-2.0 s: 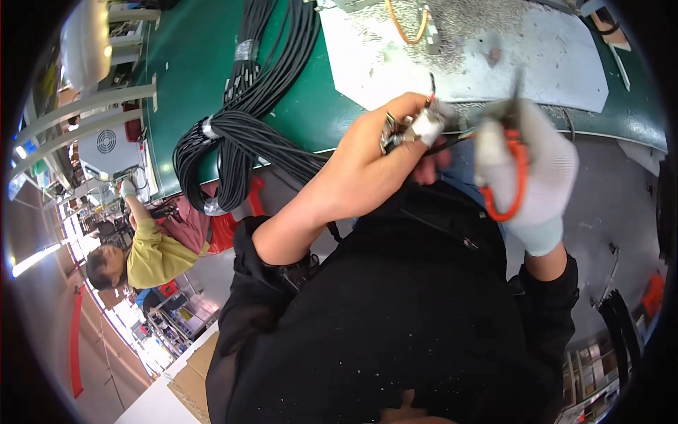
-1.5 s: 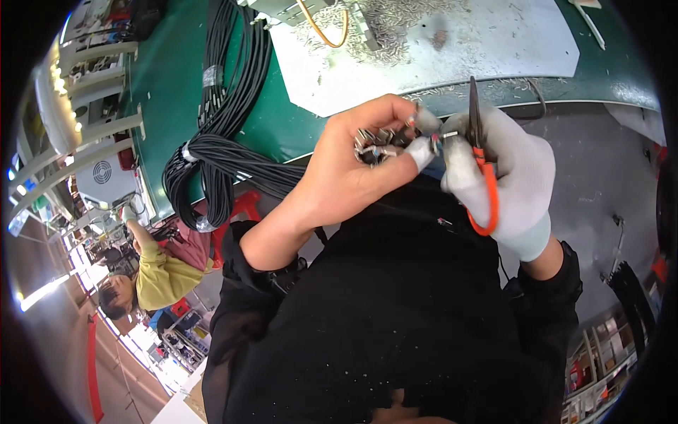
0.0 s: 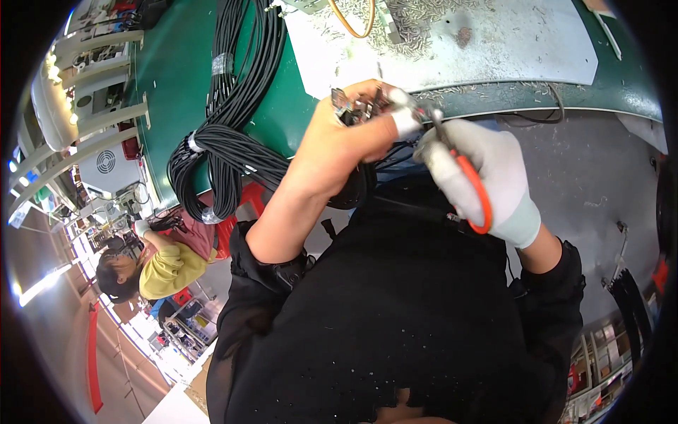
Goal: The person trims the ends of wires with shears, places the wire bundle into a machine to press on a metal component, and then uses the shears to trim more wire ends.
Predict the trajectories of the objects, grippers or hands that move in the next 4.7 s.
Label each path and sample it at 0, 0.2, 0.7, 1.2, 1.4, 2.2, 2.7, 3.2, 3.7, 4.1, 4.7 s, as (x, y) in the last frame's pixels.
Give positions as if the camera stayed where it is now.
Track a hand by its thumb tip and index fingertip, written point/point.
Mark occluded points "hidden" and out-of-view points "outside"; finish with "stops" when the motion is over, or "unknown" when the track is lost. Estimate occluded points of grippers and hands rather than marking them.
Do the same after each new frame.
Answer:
orange-handled shears: (459, 159) (464, 73) outside outside outside (467, 139) (479, 165) (435, 165) (427, 153) (473, 85) outside
black cable bundle with metal connectors: (270, 170) (284, 172) (297, 147) (302, 146) (300, 150) (263, 160) (260, 163) (259, 167) (257, 165) (304, 176) (295, 147)
left hand: (398, 114)/(400, 103) (352, 51)/(355, 47) (367, 22)/(358, 18) (367, 29)/(351, 18) (368, 28)/(355, 22) (402, 181)/(413, 145) (394, 140)/(386, 116) (390, 141)/(388, 118) (387, 120)/(378, 96) (358, 60)/(356, 57) (368, 22)/(358, 25)
right hand: (436, 147)/(432, 151) (436, 69)/(443, 79) outside/(415, 27) (384, 7)/(407, 34) (383, 7)/(406, 34) (440, 126)/(443, 113) (451, 131)/(458, 117) (414, 159)/(418, 146) (414, 131)/(421, 119) (442, 77)/(448, 79) (391, 3)/(420, 31)

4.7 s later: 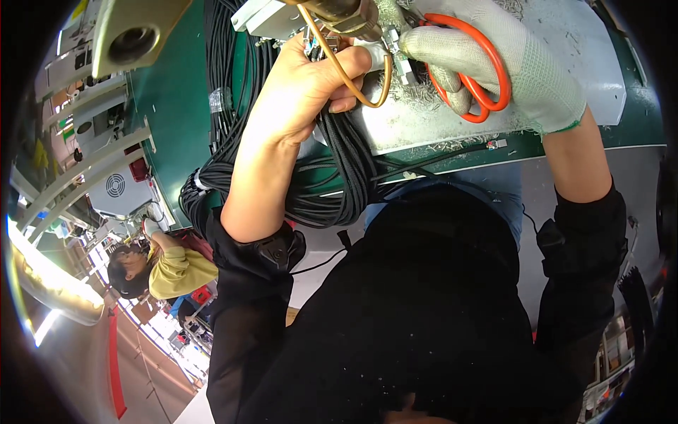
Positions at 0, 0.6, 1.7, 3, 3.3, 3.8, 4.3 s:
orange-handled shears: (436, 23) (433, 22) (450, 210) (469, 223) (482, 224) (483, 229) (467, 220)
black cable bundle with metal connectors: (305, 209) (305, 209) (267, 222) (284, 226) (290, 232) (295, 234) (287, 230)
left hand: (374, 56)/(363, 58) (365, 61)/(345, 84) (397, 202)/(413, 176) (427, 190)/(414, 164) (433, 193)/(421, 163) (429, 193)/(434, 171) (425, 182)/(420, 166)
right hand: (403, 39)/(437, 71) (410, 46)/(441, 79) (410, 212)/(411, 175) (474, 205)/(480, 182) (472, 221)/(479, 199) (454, 224)/(454, 205) (453, 211)/(459, 195)

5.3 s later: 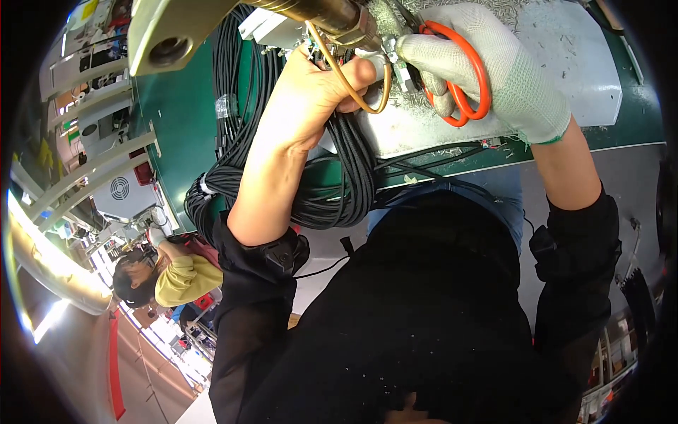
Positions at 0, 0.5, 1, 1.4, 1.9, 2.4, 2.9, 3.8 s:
orange-handled shears: (432, 30) (436, 31) (434, 34) (494, 164) (493, 202) (472, 238) (466, 217) (432, 31)
black cable bundle with metal connectors: (307, 210) (314, 212) (312, 217) (280, 214) (281, 233) (287, 237) (289, 228) (313, 210)
left hand: (378, 60)/(365, 64) (378, 66)/(365, 74) (374, 63)/(367, 67) (400, 172)/(396, 146) (417, 203)/(419, 184) (434, 186)/(422, 169) (428, 176)/(419, 157) (372, 66)/(362, 72)
right hand: (403, 48)/(430, 74) (411, 57)/(427, 68) (408, 57)/(428, 82) (481, 144)/(492, 150) (464, 191)/(472, 179) (453, 230)/(458, 211) (441, 208)/(453, 199) (401, 42)/(431, 75)

